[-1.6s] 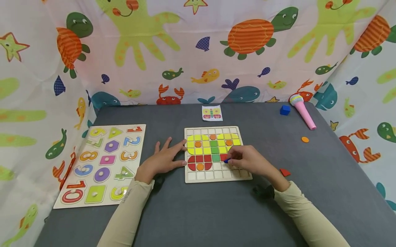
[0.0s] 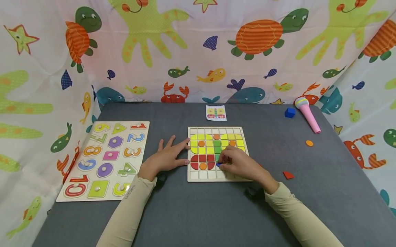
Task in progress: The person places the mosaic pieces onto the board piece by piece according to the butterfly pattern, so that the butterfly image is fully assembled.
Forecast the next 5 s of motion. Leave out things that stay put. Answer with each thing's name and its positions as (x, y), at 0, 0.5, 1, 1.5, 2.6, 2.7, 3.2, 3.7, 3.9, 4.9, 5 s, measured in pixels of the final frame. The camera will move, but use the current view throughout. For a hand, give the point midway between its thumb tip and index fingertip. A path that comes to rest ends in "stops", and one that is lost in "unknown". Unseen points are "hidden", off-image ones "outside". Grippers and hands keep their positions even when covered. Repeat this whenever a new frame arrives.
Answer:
red quarter-circle mosaic piece: hidden hidden hidden (260, 168) (230, 159) (228, 161) (229, 166) stops
orange round mosaic piece: (309, 143) (309, 143) (309, 143) (309, 143) (309, 143) (309, 143) (309, 143) (309, 143) (309, 143) (300, 147) (292, 148)
right hand: (221, 165) (227, 162) (255, 166) (259, 168) (231, 162) (230, 163) (231, 164) (256, 158) (272, 150) (299, 147) (293, 147)

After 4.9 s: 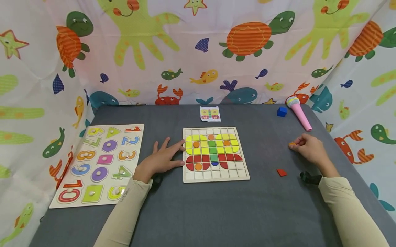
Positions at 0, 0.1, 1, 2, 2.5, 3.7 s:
orange round mosaic piece: (292, 145) (285, 145) (236, 163) (232, 165) stops
red quarter-circle mosaic piece: (282, 173) (282, 173) hidden hidden (282, 173) (240, 163)
right hand: (291, 145) (286, 145) (240, 161) (255, 164) (276, 171) (240, 161)

